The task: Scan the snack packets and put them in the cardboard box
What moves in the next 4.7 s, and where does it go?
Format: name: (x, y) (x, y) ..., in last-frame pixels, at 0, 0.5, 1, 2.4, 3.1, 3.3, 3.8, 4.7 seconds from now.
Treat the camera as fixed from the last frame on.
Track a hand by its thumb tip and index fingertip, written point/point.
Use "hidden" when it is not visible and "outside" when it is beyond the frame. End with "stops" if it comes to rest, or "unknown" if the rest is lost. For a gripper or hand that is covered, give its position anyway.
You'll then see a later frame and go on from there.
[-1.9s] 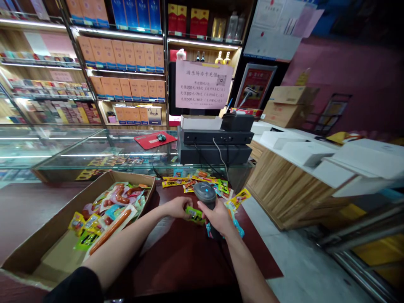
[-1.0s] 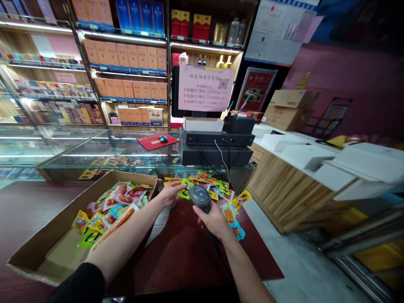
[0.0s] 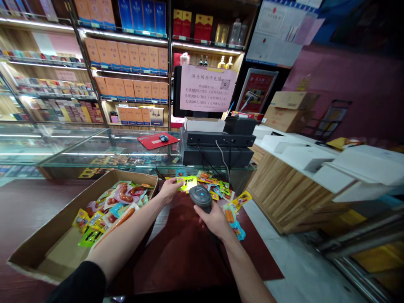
handheld barcode scanner: (202, 201) (203, 199) (186, 196) (213, 194) (208, 195) (208, 194) (208, 194) (195, 192)
small yellow snack packet: hidden hidden hidden (191, 188) (189, 180) (187, 181) (188, 183) (135, 179)
left hand: (187, 182)/(186, 180) (184, 179)/(182, 177) (113, 176)/(112, 173) (190, 190)/(192, 185) (189, 176)/(186, 178) (188, 177)/(184, 179) (189, 179)/(185, 180) (132, 175)/(131, 176)
right hand: (196, 206)/(199, 207) (195, 204)/(199, 204) (179, 202)/(183, 204) (207, 197)/(208, 201) (202, 198)/(206, 201) (202, 197)/(206, 200) (202, 197)/(206, 201) (189, 197)/(193, 199)

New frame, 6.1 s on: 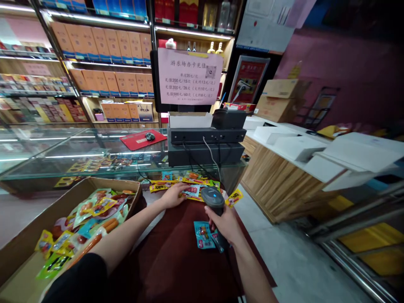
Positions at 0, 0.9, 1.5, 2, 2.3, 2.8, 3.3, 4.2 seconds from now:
handheld barcode scanner: (214, 203) (202, 202) (193, 204) (193, 204) (190, 202) (171, 189) (183, 188) (193, 198)
blue snack packet: (191, 192) (174, 196) (173, 186) (172, 187) (168, 181) (89, 207) (82, 217) (68, 237)
left hand: (185, 197)/(191, 186) (173, 195)/(172, 193) (172, 186)/(171, 185) (172, 186)/(171, 185) (166, 181)/(164, 179) (82, 197)/(82, 195) (148, 192)/(150, 190) (175, 208)/(174, 204)
right hand: (206, 206)/(210, 210) (195, 208)/(198, 208) (186, 209)/(190, 209) (186, 209)/(191, 211) (183, 208)/(187, 206) (164, 196)/(170, 195) (175, 196)/(180, 196) (185, 202)/(189, 201)

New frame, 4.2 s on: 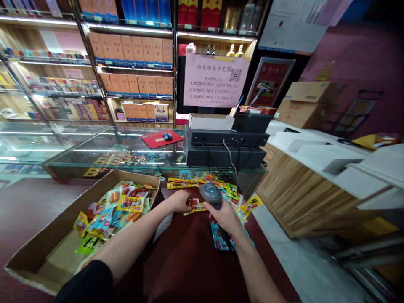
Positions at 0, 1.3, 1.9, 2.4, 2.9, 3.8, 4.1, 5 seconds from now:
handheld barcode scanner: (212, 199) (208, 202) (204, 203) (186, 202) (210, 201) (234, 209) (227, 208) (217, 202)
yellow mini sausage packet: (194, 203) (188, 187) (168, 179) (129, 198) stops
long yellow sausage packet: (197, 209) (197, 209) (197, 209) (197, 209) (197, 209) (199, 210) (191, 199) (187, 181)
left hand: (192, 207)/(191, 203) (190, 188)/(187, 188) (170, 182)/(167, 181) (115, 190)/(115, 190) (176, 184)/(174, 183) (208, 209)/(208, 201) (198, 192)/(195, 188) (176, 178)/(172, 176)
right hand: (205, 202)/(208, 202) (201, 207)/(206, 209) (197, 209)/(201, 209) (179, 210)/(184, 209) (203, 206)/(207, 205) (228, 214)/(228, 212) (221, 213)/(222, 210) (209, 206)/(211, 205)

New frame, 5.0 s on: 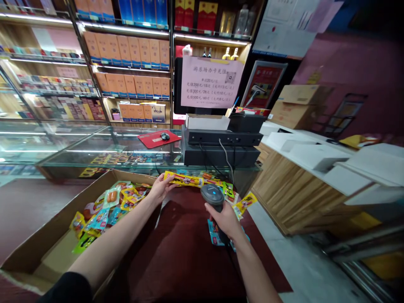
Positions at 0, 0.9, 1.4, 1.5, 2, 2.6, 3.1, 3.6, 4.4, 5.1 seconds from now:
handheld barcode scanner: (213, 199) (200, 197) (198, 196) (202, 195) (225, 199) (217, 200) (214, 200) (215, 201) (204, 199) (194, 197)
long yellow sausage packet: (184, 179) (148, 173) (100, 200) hidden hidden hidden hidden hidden hidden hidden
long yellow sausage packet: (181, 184) (181, 184) (181, 184) (181, 184) (181, 184) (187, 181) (190, 188) (190, 188) (160, 174) (104, 206)
left hand: (174, 176)/(170, 175) (140, 170)/(135, 168) (115, 161)/(115, 164) (143, 164)/(141, 167) (183, 184)/(185, 180) (186, 188)/(185, 186) (189, 191)/(187, 189) (188, 191)/(186, 189) (155, 179)/(156, 177) (134, 183)/(133, 181)
right hand: (206, 203)/(208, 203) (193, 202)/(197, 204) (190, 200)/(194, 202) (195, 199)/(199, 201) (218, 202)/(222, 207) (211, 205)/(213, 205) (209, 205)/(211, 205) (209, 206)/(210, 204) (198, 205)/(201, 206) (187, 204)/(191, 205)

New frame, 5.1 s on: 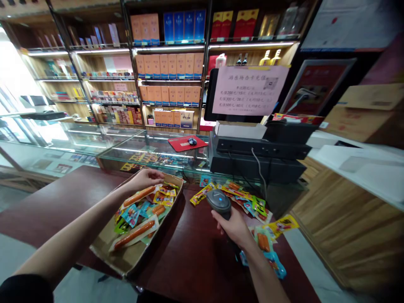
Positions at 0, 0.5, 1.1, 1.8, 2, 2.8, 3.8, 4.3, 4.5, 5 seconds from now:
handheld barcode scanner: (220, 205) (250, 219) (248, 221) (241, 215) (242, 216) (235, 210) (245, 212) (267, 219) (272, 221) (254, 224)
long yellow sausage packet: (201, 194) (209, 192) (204, 195) (218, 189) (219, 188) (203, 180) (135, 193) stops
left hand: (165, 181)/(164, 180) (209, 194)/(207, 189) (204, 198)/(203, 193) (212, 194)/(213, 190) (213, 194)/(214, 190) (198, 185)/(199, 180) (209, 186)/(208, 183) (234, 188)/(241, 186) (233, 187)/(236, 188) (207, 206)/(212, 205)
right hand: (212, 211)/(216, 213) (242, 222)/(244, 223) (240, 224)/(242, 227) (235, 220)/(238, 220) (235, 220)/(238, 220) (228, 215)/(231, 217) (237, 217)/(240, 219) unknown

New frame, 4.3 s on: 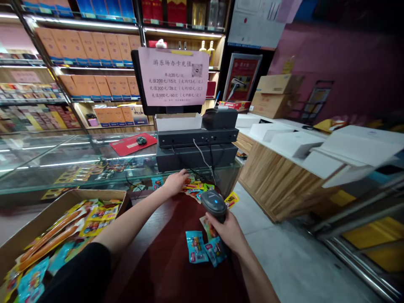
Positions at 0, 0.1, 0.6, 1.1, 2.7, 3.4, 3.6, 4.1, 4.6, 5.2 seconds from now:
handheld barcode scanner: (210, 208) (214, 208) (199, 219) (190, 226) (162, 208) (149, 210) (168, 206) (199, 202) (194, 205) (160, 220)
green snack packet: hidden hidden (167, 203) (164, 220) (136, 184) hidden hidden hidden hidden hidden
blue snack packet: (157, 183) (157, 183) (157, 183) (157, 183) (157, 183) (157, 183) (157, 183) (158, 184) (155, 191) (137, 197)
left hand: (184, 183)/(191, 178) (183, 182)/(187, 182) (159, 211)/(165, 208) (157, 221)/(166, 209) (131, 185)/(133, 180) (78, 200)/(80, 195) (132, 187)/(130, 185) (160, 183)/(152, 182) (159, 190)/(153, 190) (133, 198)/(133, 196)

